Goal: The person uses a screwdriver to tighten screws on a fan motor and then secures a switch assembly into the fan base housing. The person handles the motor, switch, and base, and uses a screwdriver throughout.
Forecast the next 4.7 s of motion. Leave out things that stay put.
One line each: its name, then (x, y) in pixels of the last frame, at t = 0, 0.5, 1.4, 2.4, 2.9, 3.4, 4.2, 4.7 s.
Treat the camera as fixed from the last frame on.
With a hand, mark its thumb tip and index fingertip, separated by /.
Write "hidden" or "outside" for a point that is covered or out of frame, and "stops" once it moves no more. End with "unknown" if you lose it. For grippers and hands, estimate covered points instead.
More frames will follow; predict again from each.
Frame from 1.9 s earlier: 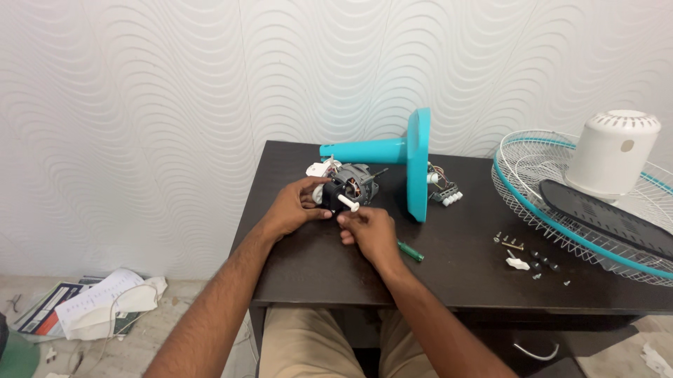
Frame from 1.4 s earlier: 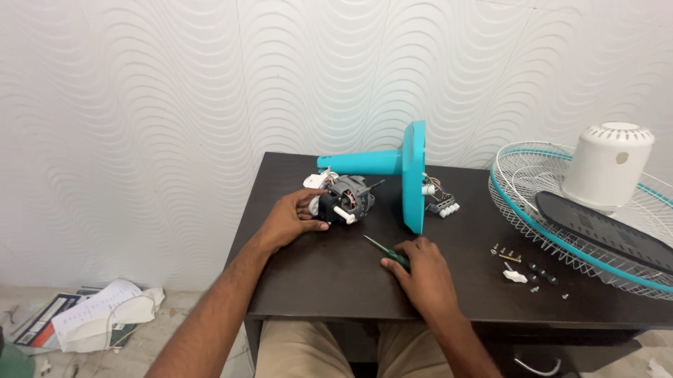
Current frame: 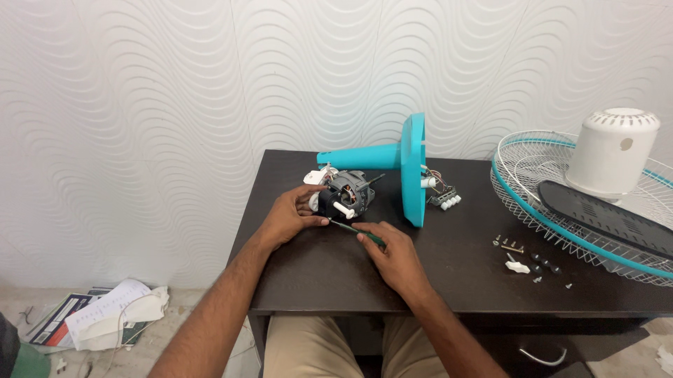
right hand: (359, 237)/(354, 223) (357, 237)/(355, 225) (355, 233)/(358, 243) (352, 241)/(361, 229) stops

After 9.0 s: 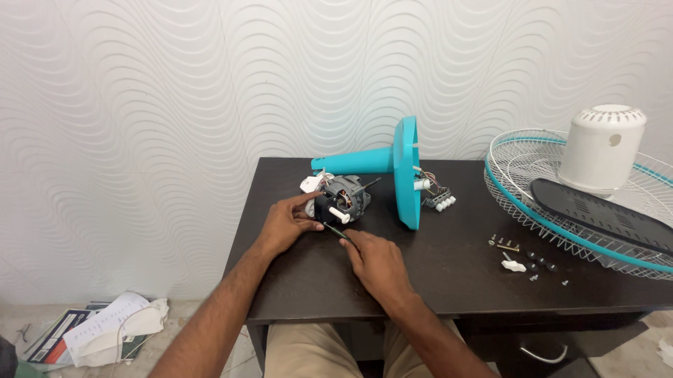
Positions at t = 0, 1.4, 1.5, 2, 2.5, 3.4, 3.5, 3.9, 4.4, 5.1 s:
green-handled screwdriver: (346, 238) (351, 239) (351, 238) (348, 239) (349, 237) (349, 238) (350, 239) (354, 239) (368, 244) (359, 212)
right hand: (344, 241)/(346, 233) (346, 241)/(349, 234) (346, 240)/(349, 230) (342, 238)/(347, 237) (345, 241)/(347, 230) (345, 243)/(346, 232) (342, 238)/(345, 228) (347, 239)/(350, 238) (364, 248)/(363, 242) (353, 214)/(353, 202)

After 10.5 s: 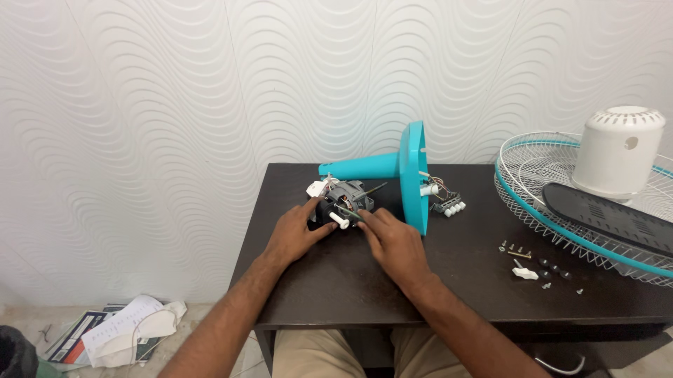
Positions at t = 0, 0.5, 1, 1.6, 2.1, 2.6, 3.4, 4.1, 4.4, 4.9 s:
green-handled screwdriver: (359, 217) (364, 222) (356, 220) (364, 224) (364, 219) (362, 220) (360, 217) (360, 218) (348, 214) (372, 224)
right hand: (360, 226)/(359, 211) (357, 224)/(363, 223) (356, 229)/(360, 217) (357, 226)/(364, 218) (360, 222)/(360, 206) (358, 223)/(357, 208) (356, 224)/(358, 212) (356, 224)/(360, 210) (351, 221)/(355, 217) (380, 225)/(376, 236)

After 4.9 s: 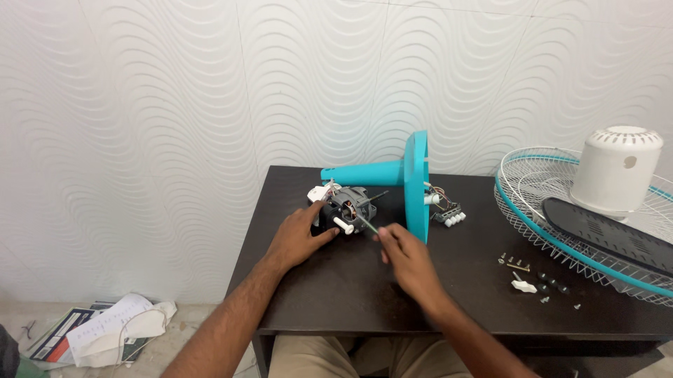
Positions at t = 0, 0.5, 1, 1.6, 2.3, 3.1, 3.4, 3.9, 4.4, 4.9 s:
green-handled screwdriver: (375, 231) (403, 276) (401, 280) (410, 282) (410, 282) (410, 282) (410, 282) (410, 282) (410, 282) hidden
grey fan motor: (345, 208) (345, 211) (343, 213) (344, 215) (343, 226) (341, 228) (334, 231) stops
left hand: (336, 232)/(324, 202) (334, 236)/(322, 205) (336, 235)/(322, 208) (333, 235)/(322, 211) (330, 247)/(324, 215) (321, 246)/(320, 220) (311, 243)/(310, 220) (306, 239)/(309, 217) (288, 228)/(302, 210) (281, 223)/(290, 211)
right hand: (383, 232)/(378, 243) (394, 278)/(399, 272) (392, 281)/(394, 270) (406, 272)/(419, 253) (411, 252)/(455, 219) (411, 196)/(417, 189) (411, 197)/(417, 193) (406, 197)/(418, 191) (411, 198)/(451, 176) (352, 260)/(341, 209)

